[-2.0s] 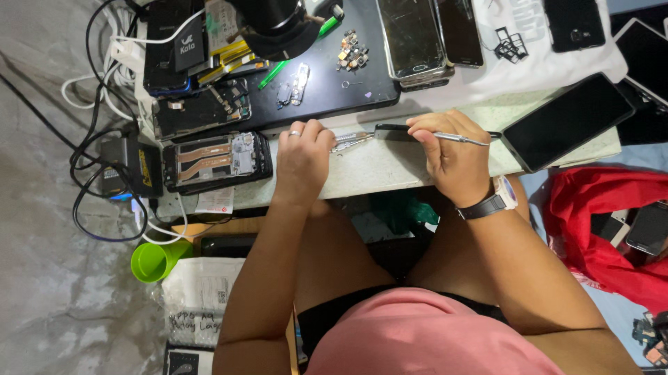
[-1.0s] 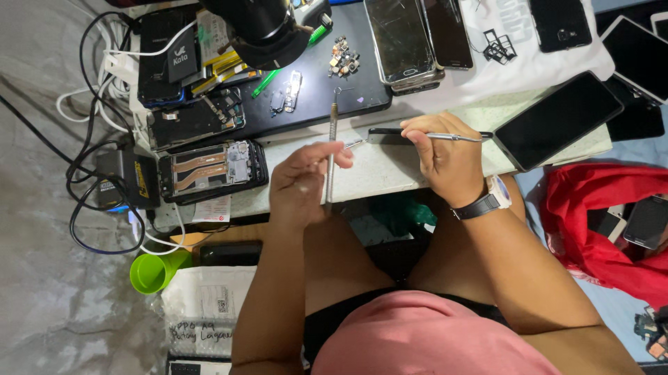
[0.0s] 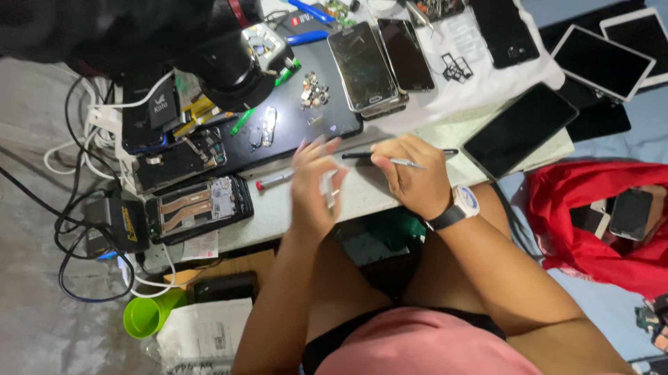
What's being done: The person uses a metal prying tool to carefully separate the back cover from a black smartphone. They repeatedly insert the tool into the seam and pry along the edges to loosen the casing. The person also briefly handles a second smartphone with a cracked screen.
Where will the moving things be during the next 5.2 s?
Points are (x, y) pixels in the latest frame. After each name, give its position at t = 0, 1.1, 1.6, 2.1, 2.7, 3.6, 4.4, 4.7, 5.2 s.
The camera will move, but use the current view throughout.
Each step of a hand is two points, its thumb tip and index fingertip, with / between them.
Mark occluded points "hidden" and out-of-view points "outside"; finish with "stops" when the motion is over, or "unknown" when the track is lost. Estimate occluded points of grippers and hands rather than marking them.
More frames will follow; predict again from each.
silver pry tool with pointed blade: (399, 161) (397, 158) (412, 154) (408, 147) (410, 142) stops
metal knife tool with brownish tip: (330, 185) (352, 159) (357, 156) (305, 170) (317, 170) (344, 160) (352, 133) (345, 113) (356, 151)
left hand: (340, 172)/(333, 170) (363, 159)/(358, 156) (366, 162)/(362, 156) (318, 165)/(320, 159) (349, 163)/(323, 153) (363, 163)/(350, 151) (364, 152)/(359, 137) (365, 143)/(354, 119) (369, 156)/(365, 150)
right hand: (374, 158)/(381, 156) (375, 156)/(378, 155) (382, 150)/(382, 154) (383, 142)/(384, 149) (381, 140)/(384, 148) stops

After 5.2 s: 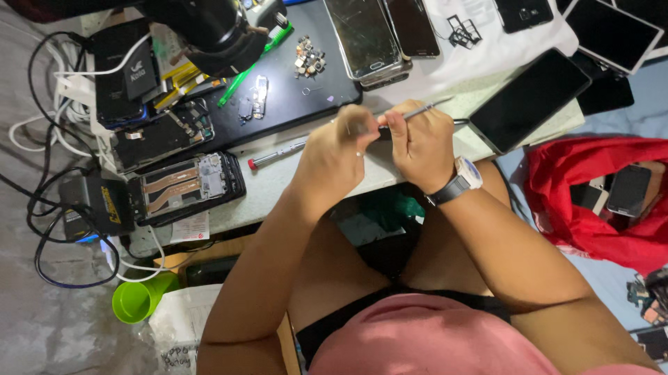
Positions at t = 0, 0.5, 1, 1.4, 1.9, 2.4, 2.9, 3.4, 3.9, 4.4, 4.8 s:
silver pry tool with pointed blade: (416, 111) (420, 97) (421, 100) (421, 103) (417, 93) stops
metal knife tool with brownish tip: (358, 127) (349, 93) (351, 94) (380, 97) (312, 123) (320, 146) (320, 142) (338, 149) (335, 90) (337, 140) (332, 148)
left hand: (372, 133)/(368, 126) (370, 120)/(360, 93) (370, 121)/(362, 92) (373, 121)/(377, 88) (350, 125)/(333, 117) (350, 137)/(335, 135) (351, 137)/(337, 132) (359, 138)/(354, 136) (361, 115)/(351, 95) (360, 131)/(357, 131) (358, 135)/(348, 133)
right hand: (390, 111)/(389, 122) (391, 104)/(390, 119) (390, 103)/(389, 119) (392, 107)/(389, 115) (388, 102)/(387, 119) stops

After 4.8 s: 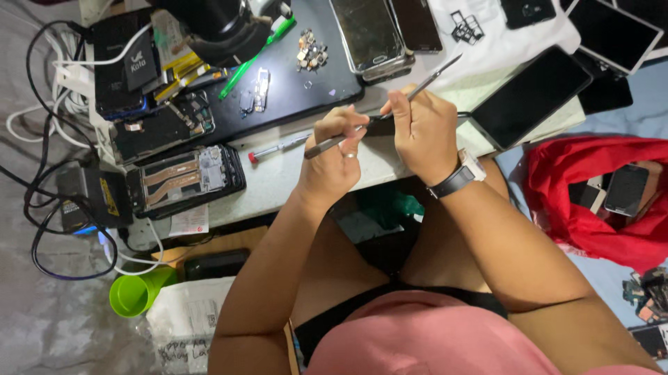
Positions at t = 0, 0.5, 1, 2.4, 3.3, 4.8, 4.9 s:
black smartphone: (409, 118) (408, 119) (407, 119) (406, 119) (410, 119) (401, 137) (403, 133)
silver pry tool with pointed blade: (424, 84) (420, 82) (422, 87) (423, 84) (411, 67) (456, 162) (462, 156)
metal knife tool with brownish tip: (333, 142) (326, 126) (313, 116) (361, 106) (343, 98) (385, 202) (370, 187)
left hand: (359, 128)/(349, 126) (356, 124)/(347, 116) (353, 117)/(336, 106) (368, 118)/(368, 107) (366, 115)/(356, 93) (374, 180)/(370, 159) (364, 169)/(363, 152)
right hand: (392, 90)/(390, 109) (391, 89)/(391, 109) (392, 91)/(391, 109) (391, 91)/(390, 109) (387, 85)/(388, 108) (437, 165)/(447, 139) (438, 157)/(450, 123)

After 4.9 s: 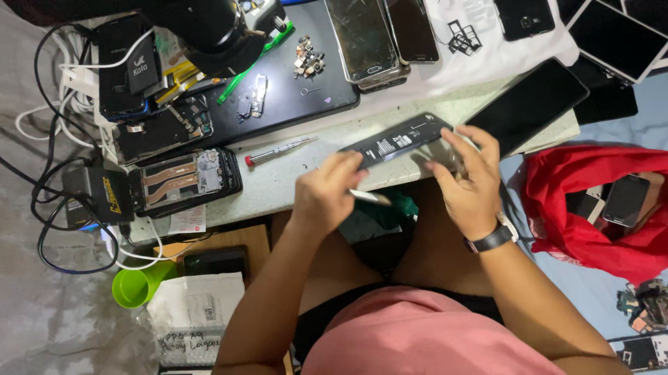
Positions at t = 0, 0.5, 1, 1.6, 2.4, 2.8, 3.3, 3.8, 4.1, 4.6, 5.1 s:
black smartphone: (397, 142) (394, 122) (396, 128) (391, 126) (397, 127) (391, 136) (393, 133) (395, 131) (397, 131) (394, 129) (399, 133)
silver pry tool with pointed blade: (454, 165) (458, 114) (460, 109) (456, 110) (452, 120) (445, 123) (338, 184) (315, 181) (327, 175) (329, 180) (327, 182)
metal knife tool with brownish tip: (362, 195) (341, 146) (335, 162) (333, 159) (286, 155) stops
left hand: (359, 175)/(358, 159) (359, 144)/(349, 137) (358, 158)/(338, 136) (336, 163)/(324, 155) (399, 138)/(406, 124) (461, 116)/(457, 108) (352, 174)/(349, 169) (353, 151)/(348, 146) (366, 151)/(359, 145) stops
right hand: (431, 165)/(443, 133) (418, 125)/(447, 94) (419, 128)/(449, 103) (420, 127)/(442, 106) (421, 134)/(440, 117) (428, 138)/(439, 127) (419, 136)/(439, 115) (419, 131)/(438, 113) (417, 132)/(436, 112) (392, 141)/(417, 113) (401, 140)/(437, 112)

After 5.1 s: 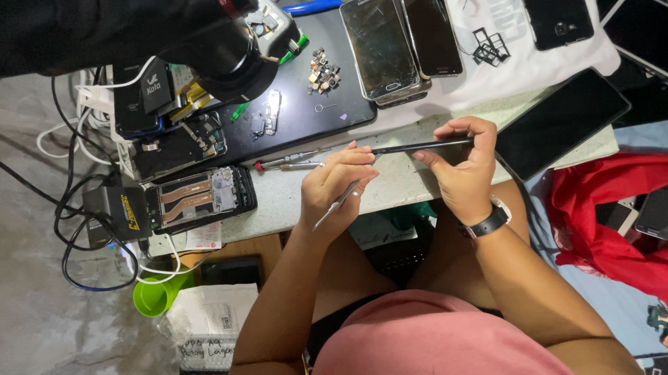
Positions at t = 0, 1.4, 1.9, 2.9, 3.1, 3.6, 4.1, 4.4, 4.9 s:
silver pry tool with pointed blade: (336, 204) (341, 195) (371, 220) (342, 180) (364, 211) (363, 198) (353, 176) (370, 221) (361, 200)
left hand: (376, 173)/(370, 170) (383, 160)/(380, 163) (392, 159)/(372, 181) (387, 159)/(389, 159) (399, 162)/(385, 168) (389, 162)/(391, 161) (385, 161)/(386, 156) (395, 169)/(379, 178) (402, 155)/(395, 153)
right hand: (414, 154)/(453, 126) (420, 153)/(449, 141) (420, 150)/(449, 139) stops

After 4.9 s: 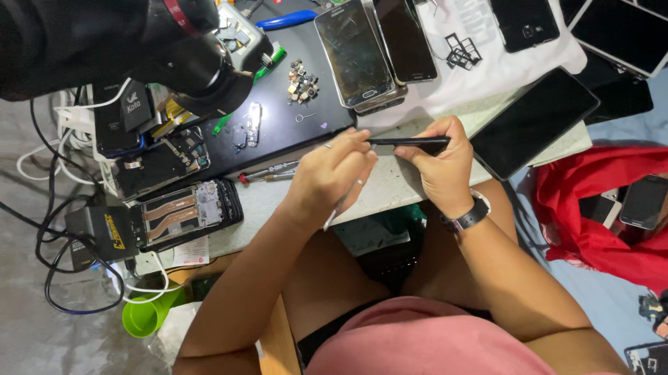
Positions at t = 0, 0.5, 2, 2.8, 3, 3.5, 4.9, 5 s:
black smartphone: (388, 142) (386, 143) (383, 147) (368, 164) (362, 166) stops
silver pry tool with pointed blade: (339, 205) (322, 186) (349, 225) (315, 187) (309, 189) (320, 207) (320, 192) (321, 190)
left hand: (376, 160)/(368, 158) (366, 179)/(362, 164) (358, 172)/(346, 186) (332, 172)/(333, 167) (333, 172)/(333, 168) (338, 184)/(336, 176) (342, 172)/(337, 170) (343, 170)/(336, 168)
right hand: (396, 147)/(426, 139) (394, 147)/(423, 140) (393, 152)/(421, 143) (397, 184)/(380, 154) (395, 189)/(372, 161) stops

